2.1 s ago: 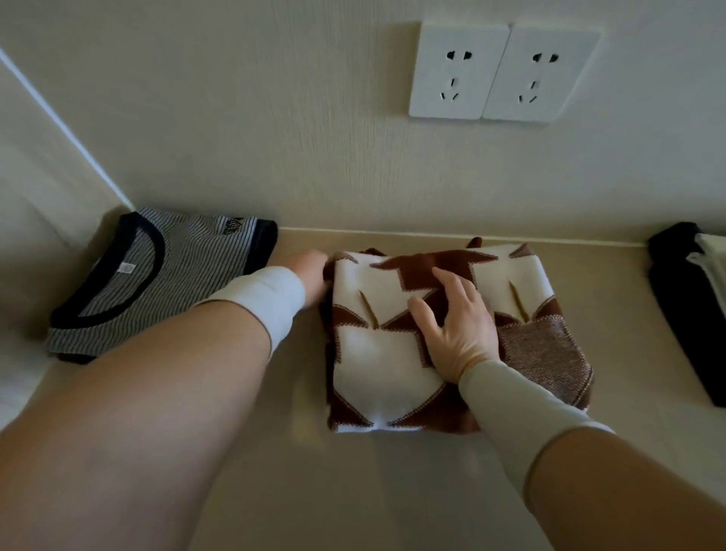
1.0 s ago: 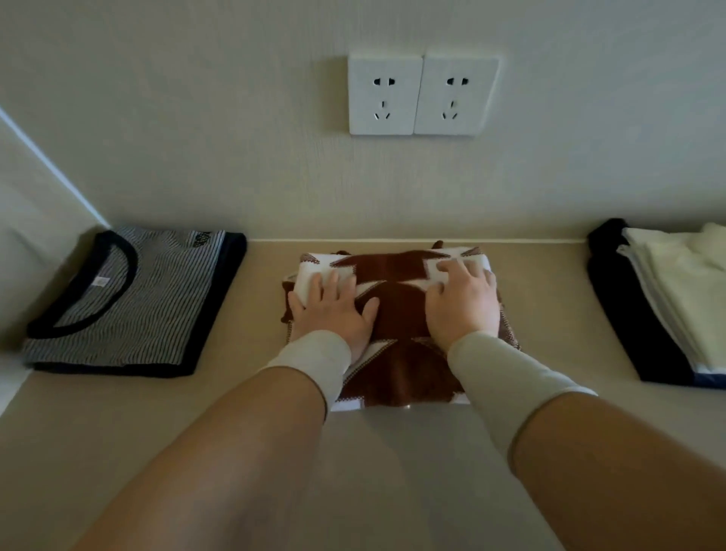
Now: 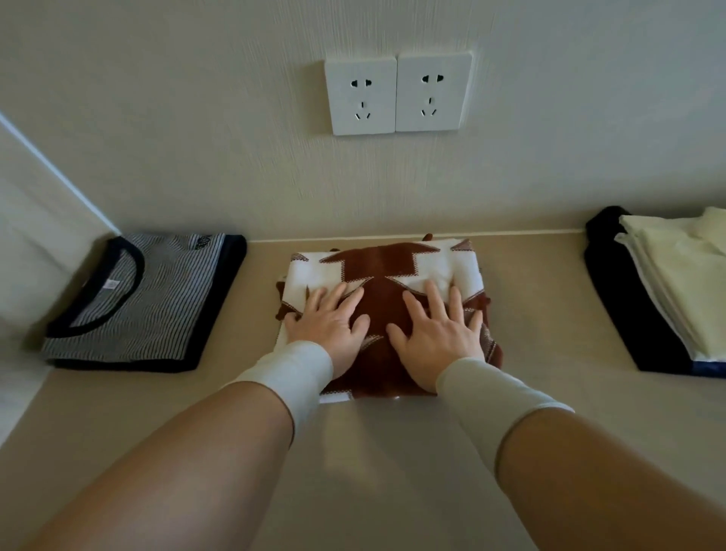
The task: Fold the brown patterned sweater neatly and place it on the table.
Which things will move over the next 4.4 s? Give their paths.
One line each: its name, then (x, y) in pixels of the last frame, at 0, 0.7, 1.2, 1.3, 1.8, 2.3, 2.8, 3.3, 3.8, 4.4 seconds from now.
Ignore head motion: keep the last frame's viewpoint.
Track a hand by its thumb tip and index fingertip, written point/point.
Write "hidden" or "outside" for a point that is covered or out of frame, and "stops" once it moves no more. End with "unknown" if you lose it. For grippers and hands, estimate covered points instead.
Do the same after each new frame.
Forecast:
striped shirt stacked with dark garment: (150, 301) (150, 301) (150, 301) (150, 301) (128, 341) (113, 363) (361, 273) (384, 305) (379, 315) (373, 317)
left hand: (363, 308)/(359, 282) (367, 315)/(349, 282) (127, 345)/(132, 365) (127, 336)/(140, 354) (86, 386)/(99, 383) (37, 354)/(55, 379) (292, 233)/(280, 254) (329, 292)/(305, 309) (294, 311)/(279, 314) (380, 318)/(360, 286)
right hand: (390, 322)/(406, 288) (391, 335)/(409, 302) (214, 323)/(228, 302) (209, 330)/(229, 315) (174, 285)/(233, 308) (149, 314)/(187, 319) (447, 291)/(464, 298) (460, 312)/(470, 301) (481, 318)/(481, 326) (415, 318)/(460, 302)

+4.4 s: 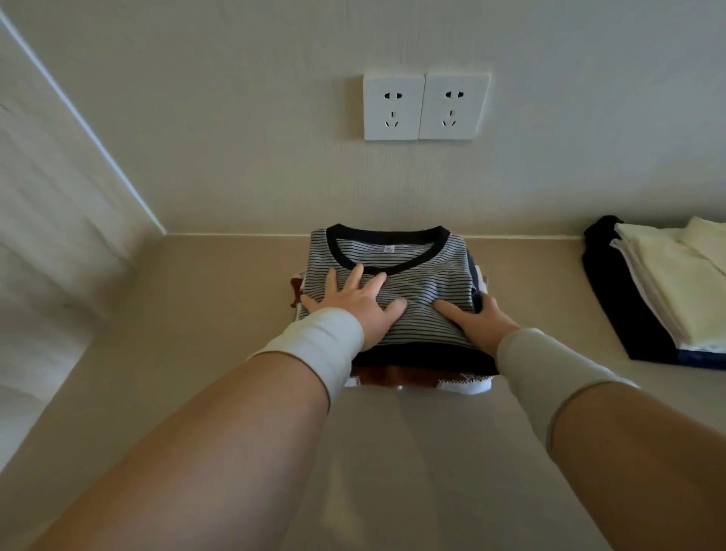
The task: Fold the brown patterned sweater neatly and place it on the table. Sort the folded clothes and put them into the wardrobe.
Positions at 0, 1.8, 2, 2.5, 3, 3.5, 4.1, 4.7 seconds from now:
striped shirt stacked with dark garment: (395, 298) hidden hidden (153, 414) (153, 414) (153, 414) (153, 414) hidden
clothes stack topped by cream collared shirt: (669, 290) outside outside (662, 419) outside outside hidden hidden
left hand: (403, 297)/(383, 271) (642, 329)/(614, 337) (642, 337)/(616, 339) (483, 447)/(462, 438) outside outside unknown
right hand: (433, 300)/(471, 292) outside outside (578, 483)/(559, 398) outside outside unknown

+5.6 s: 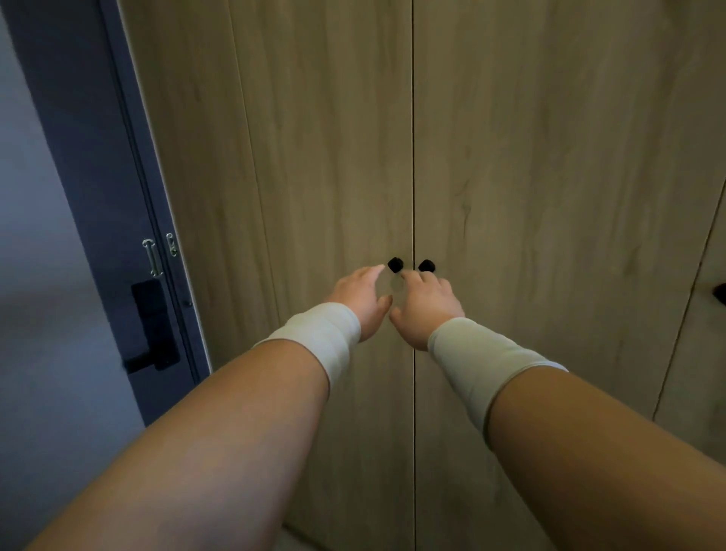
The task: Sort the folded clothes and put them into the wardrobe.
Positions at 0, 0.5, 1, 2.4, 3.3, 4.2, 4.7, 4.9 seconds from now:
left wooden wardrobe door: (289, 239) (294, 234) (297, 230) (168, 244) (242, 387) stops
right wooden wardrobe door: (550, 250) (550, 250) (550, 250) (550, 250) (553, 268) (539, 316) (701, 422) outside
left hand: (387, 293)/(379, 260) (397, 264)/(395, 250) (386, 264)/(386, 274) (168, 298)/(157, 255) (406, 289)/(403, 254) (401, 330)/(409, 286) (662, 468)/(667, 380) outside
right hand: (393, 303)/(405, 270) (409, 265)/(418, 259) (405, 263)/(409, 248) (182, 313)/(188, 268) (421, 289)/(424, 259) (448, 292)/(443, 320) outside outside

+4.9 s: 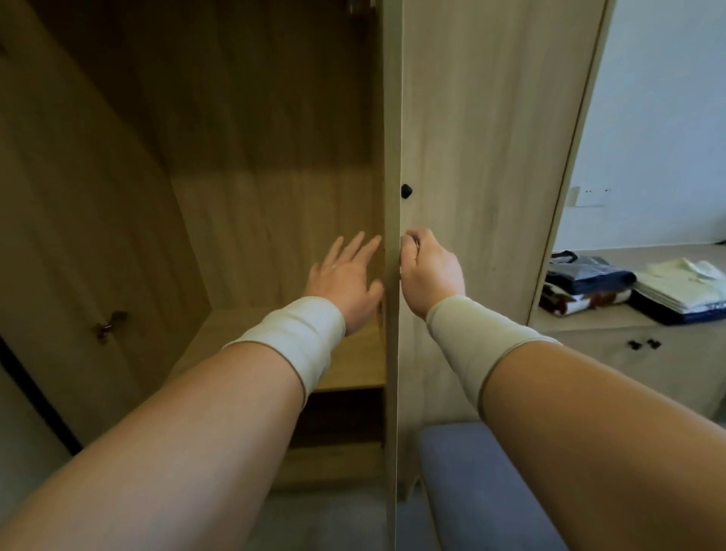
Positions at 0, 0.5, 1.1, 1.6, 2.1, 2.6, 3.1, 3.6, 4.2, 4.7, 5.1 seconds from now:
clothes stack topped by cream collared shirt: (681, 287) (681, 287) (681, 287) (681, 287) (681, 287) (672, 296) (657, 305) (692, 301) (698, 281) (626, 395) (582, 534)
right wooden wardrobe door: (392, 250) (487, 297) stops
left hand: (378, 276)/(376, 232) (471, 375)/(465, 379) (583, 341)/(581, 302) (700, 312)/(690, 284) (720, 289)/(699, 267) (667, 287)/(648, 300) (652, 287)/(627, 304) (674, 283)/(670, 292) (686, 262)/(672, 275) (607, 394)/(563, 380) (578, 550)/(508, 539)
right hand: (407, 232)/(404, 231) (479, 340)/(467, 305) (614, 351)/(598, 314) outside/(712, 290) outside (723, 276)/(725, 280) (702, 280)/(717, 288) (725, 279)/outside outside (659, 355)/(649, 356) (610, 480)/(580, 475)

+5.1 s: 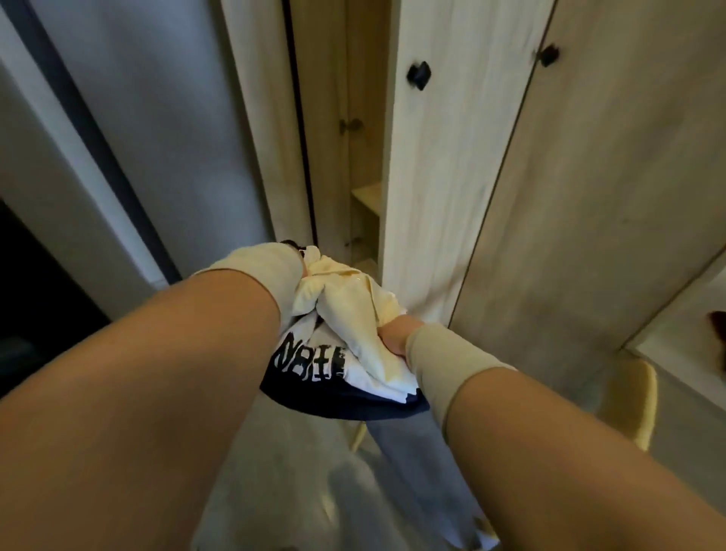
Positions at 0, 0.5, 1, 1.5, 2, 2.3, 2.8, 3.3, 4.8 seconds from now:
clothes stack topped by cream collared shirt: (340, 329) (273, 223) (312, 170) (367, 152) (463, 192) (496, 206) (496, 217) stops
left hand: (310, 303)/(300, 272) (235, 192)/(224, 194) (288, 148)/(280, 152) (355, 133)/(348, 134) (452, 171)/(443, 179) (479, 188)/(471, 195) (490, 217)/(496, 210) (473, 195)/(481, 186) (355, 277)/(355, 284)
right hand: (381, 330)/(389, 332) (301, 225)/(307, 231) (334, 161)/(351, 176) (382, 155)/(391, 160) (484, 199)/(486, 207) (524, 211)/(525, 222) (494, 216)/(509, 218) (480, 197)/(498, 199) (359, 283)/(372, 293)

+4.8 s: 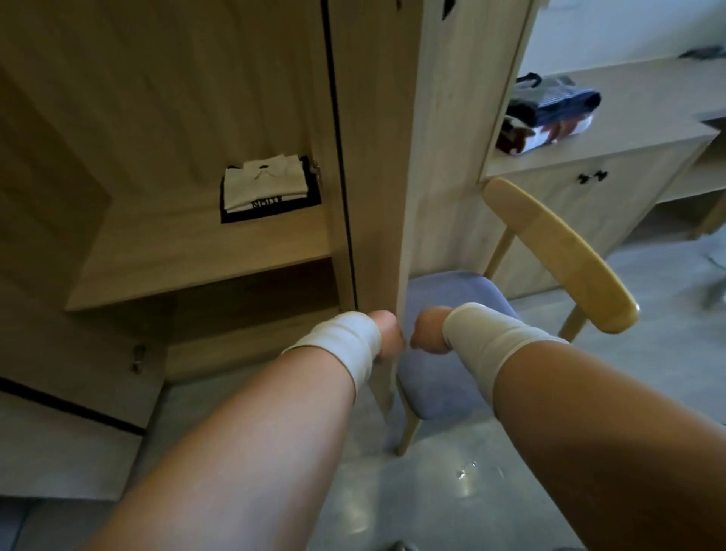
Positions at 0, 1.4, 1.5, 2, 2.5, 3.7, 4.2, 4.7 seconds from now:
brown and white patterned sweater: (547, 133) (547, 133) (547, 133) (552, 134) (550, 138) hidden (523, 427) (330, 508)
striped shirt stacked with dark garment: (550, 99) (550, 99) (550, 99) (540, 99) (538, 102) hidden (482, 387) (270, 463)
left hand: (394, 336)/(387, 343) (566, 85)/(549, 107) (554, 78)/(553, 101) (530, 95)/(518, 122) (528, 100)/(518, 120) unknown
right hand: (416, 331)/(419, 325) (626, 74)/(629, 77) (615, 69)/(618, 74) (560, 92)/(560, 103) (562, 93)/(556, 109) unknown

